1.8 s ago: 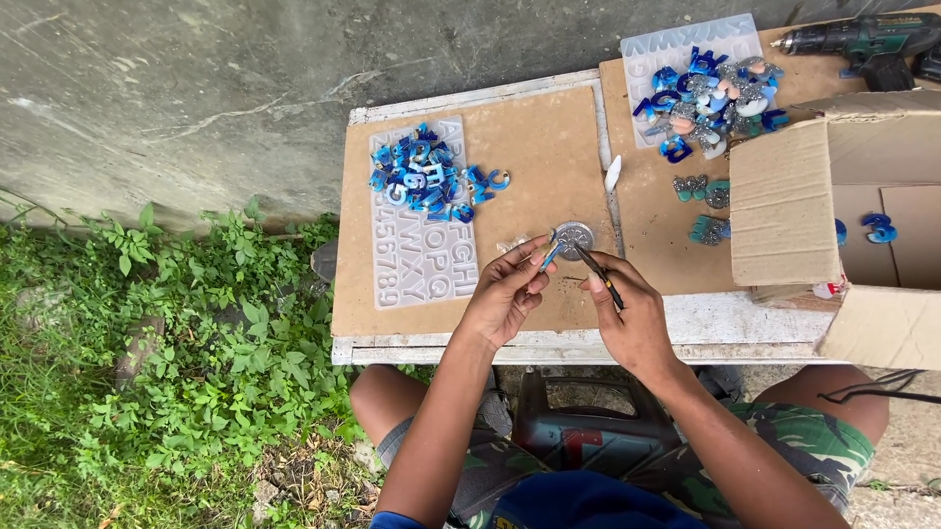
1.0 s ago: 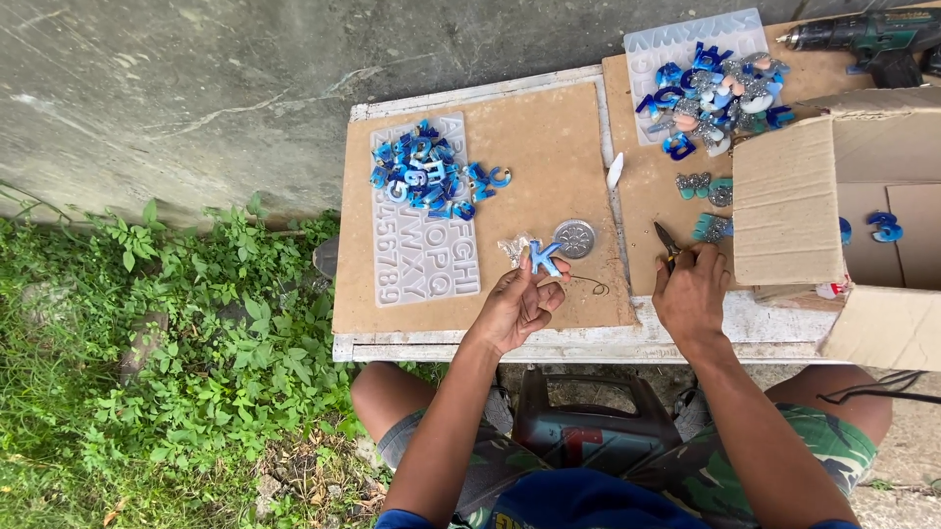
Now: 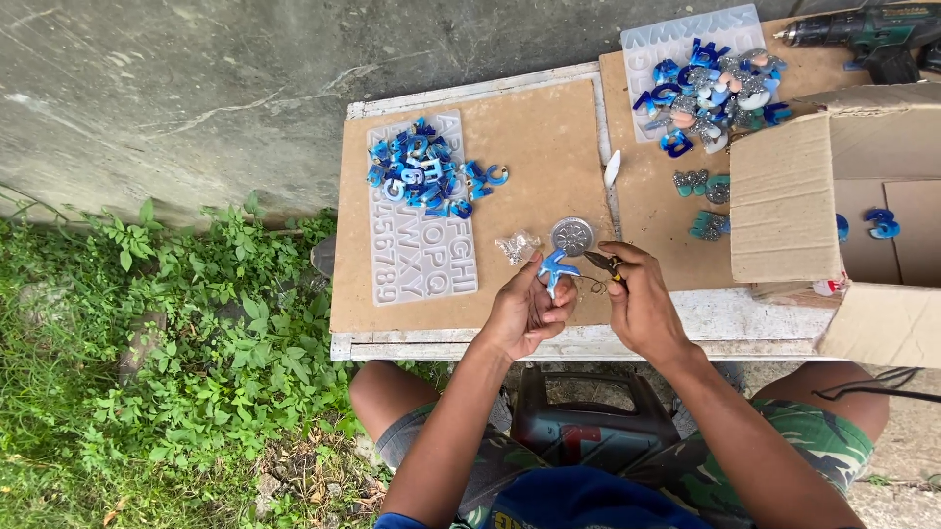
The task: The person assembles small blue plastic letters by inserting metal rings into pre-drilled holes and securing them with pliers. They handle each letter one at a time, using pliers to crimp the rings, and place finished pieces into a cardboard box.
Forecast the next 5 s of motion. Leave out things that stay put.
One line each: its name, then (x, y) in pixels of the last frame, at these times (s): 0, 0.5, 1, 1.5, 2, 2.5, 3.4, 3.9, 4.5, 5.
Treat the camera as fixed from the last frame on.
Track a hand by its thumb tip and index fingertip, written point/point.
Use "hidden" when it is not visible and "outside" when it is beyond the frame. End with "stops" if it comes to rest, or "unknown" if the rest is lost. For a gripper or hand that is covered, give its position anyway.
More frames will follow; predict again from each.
blue resin letter K: (554, 269) (554, 270) (565, 270) (560, 272) (563, 278) (560, 280) (570, 275) (565, 262) (523, 257) (539, 258)
black and yellow pliers: (612, 267) (609, 262) (631, 257) (608, 271) (597, 274) (602, 274) (615, 263) (655, 249) (675, 242) (675, 244)
left hand: (537, 248)/(561, 291) (540, 252)/(555, 295) (539, 257)/(576, 293) (541, 256)/(568, 296) (549, 260)/(562, 299) (546, 259)/(556, 302) (547, 258)/(583, 293) (543, 263)/(582, 275) (514, 266)/(523, 262) (531, 265)/(535, 262)
right hand: (612, 279)/(611, 281) (610, 276)/(617, 280) (630, 263)/(631, 283) (602, 273)/(608, 287) (589, 281)/(600, 287) (606, 278)/(619, 284) (610, 269)/(621, 272) (649, 253)/(656, 266) (659, 264)/(678, 251) (579, 287)/(583, 275)

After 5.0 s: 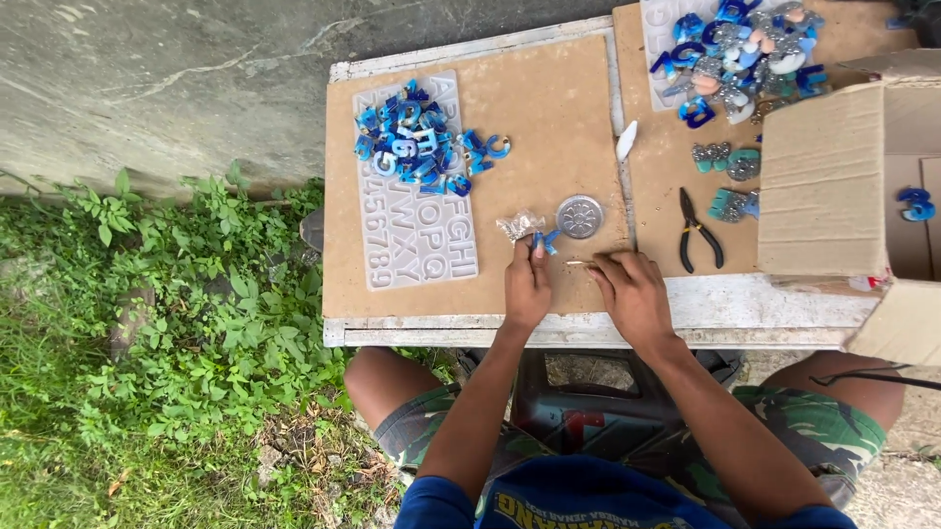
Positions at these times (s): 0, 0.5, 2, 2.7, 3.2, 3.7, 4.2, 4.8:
blue resin letter K: (544, 241) (538, 237) (539, 239) (561, 249) (570, 252) (553, 245) stops
thin toothpick-like stick: (579, 263) (594, 271) (607, 256) (592, 254) (603, 254) (607, 264) (592, 227) (587, 221)
left hand: (536, 249)/(540, 246) (538, 250)/(536, 240) (535, 250)/(533, 240) (555, 262)/(553, 251) (567, 264)/(562, 249) (548, 258)/(546, 249) (536, 249)/(543, 239) (538, 250)/(545, 239)
right hand: (587, 272)/(591, 259) (613, 258)/(608, 253) (625, 259)/(624, 256) (603, 260)/(599, 260) (609, 260)/(603, 261) (607, 253)/(601, 258) (602, 231)/(603, 235) (591, 228)/(595, 229)

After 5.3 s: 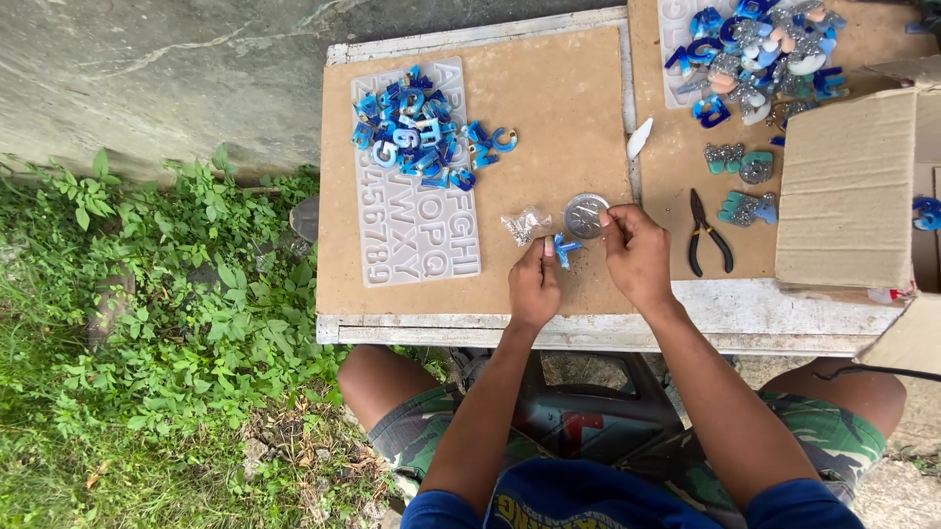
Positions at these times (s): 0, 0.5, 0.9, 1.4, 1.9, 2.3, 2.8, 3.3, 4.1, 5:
thin toothpick-like stick: (591, 213) (583, 237) (587, 234) stops
left hand: (545, 247)/(556, 244) (543, 240)/(563, 254) (548, 236)/(571, 249) (552, 238)/(575, 250) (554, 239)/(578, 252) (553, 237)/(579, 250) (555, 238)/(582, 247) (558, 237)/(585, 247) (561, 250)/(559, 238) (561, 248)/(558, 242)
right hand: (606, 216)/(603, 219) (601, 240)/(595, 246) (606, 237)/(599, 242) (604, 238)/(598, 240) (603, 238)/(598, 241) (608, 234)/(602, 237) (609, 234)/(604, 238) (613, 234)/(607, 241) (610, 236)/(604, 243) (605, 240)/(599, 245)

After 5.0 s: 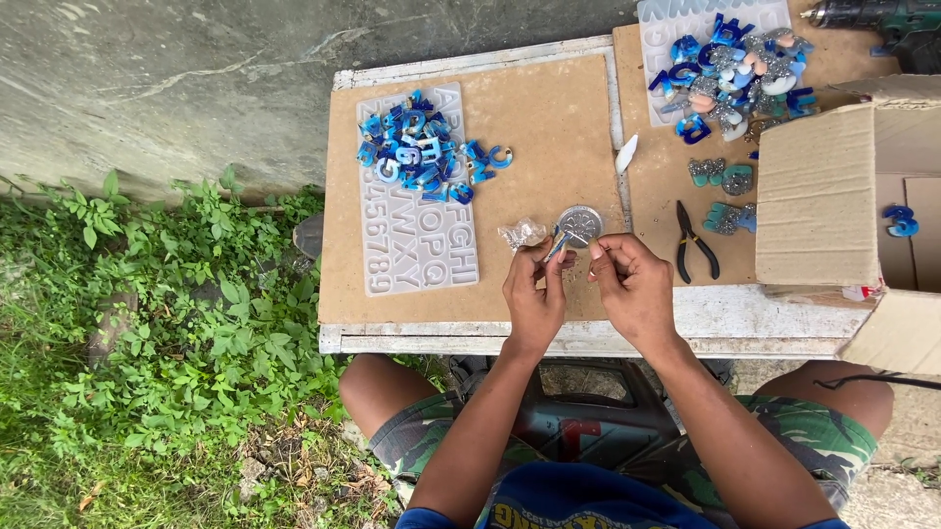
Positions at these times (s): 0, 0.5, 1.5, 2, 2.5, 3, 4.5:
blue resin letter K: (556, 247) (554, 245) (555, 247) (536, 245) (535, 260) (539, 260) (551, 240)
left hand: (555, 254)/(552, 248) (553, 253)/(551, 245) (554, 256)/(552, 249) (533, 256)/(535, 249) (523, 265)/(527, 263) (521, 260)/(533, 261) (551, 249)/(549, 246)

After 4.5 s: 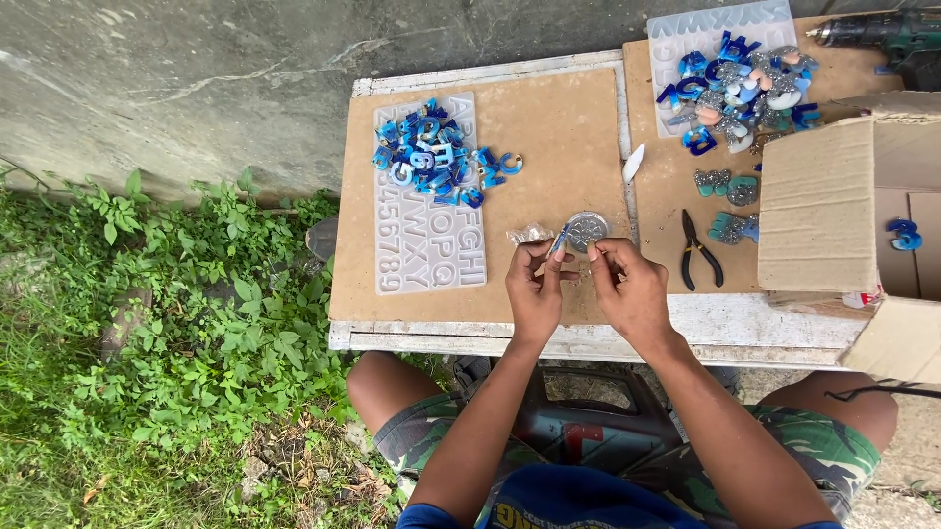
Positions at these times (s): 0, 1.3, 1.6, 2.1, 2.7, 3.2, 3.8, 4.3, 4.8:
blue resin letter K: (557, 242) (529, 253) (535, 257) (534, 256) (569, 255) (583, 260) (631, 249) outside (937, 224)
thin toothpick-like stick: (581, 241) (595, 272) (585, 275) (584, 282) hidden hidden hidden (582, 280) (582, 280)
left hand: (557, 251)/(555, 248) (512, 254)/(523, 260) (517, 256)/(529, 261) (517, 255)/(528, 260) (566, 263)/(562, 259) (577, 266)/(573, 255) (570, 296)/(530, 234) (576, 318)/(557, 271) (579, 308)/(560, 270)
right hand: (597, 248)/(593, 253) (599, 278)/(603, 278) (593, 282)/(599, 280) (588, 285)/(602, 280) (588, 276)/(595, 245) (592, 280)/(595, 263) (645, 257)/(645, 247) outside outside

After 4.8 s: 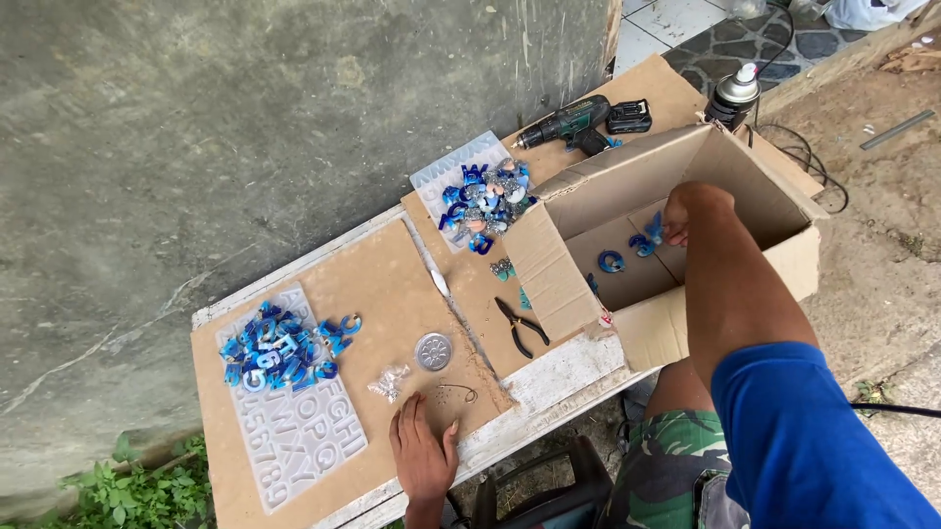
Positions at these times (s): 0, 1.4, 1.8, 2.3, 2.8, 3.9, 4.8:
dark blue resin letter: (325, 370) (325, 370) (325, 370) (325, 370) hidden (387, 398) (384, 398)
left hand: (452, 424)/(423, 397) (452, 427)/(423, 405) (452, 427)/(420, 402) (336, 389)/(310, 366) (332, 377)/(334, 350) (399, 396)/(381, 393) (395, 398)/(378, 390)

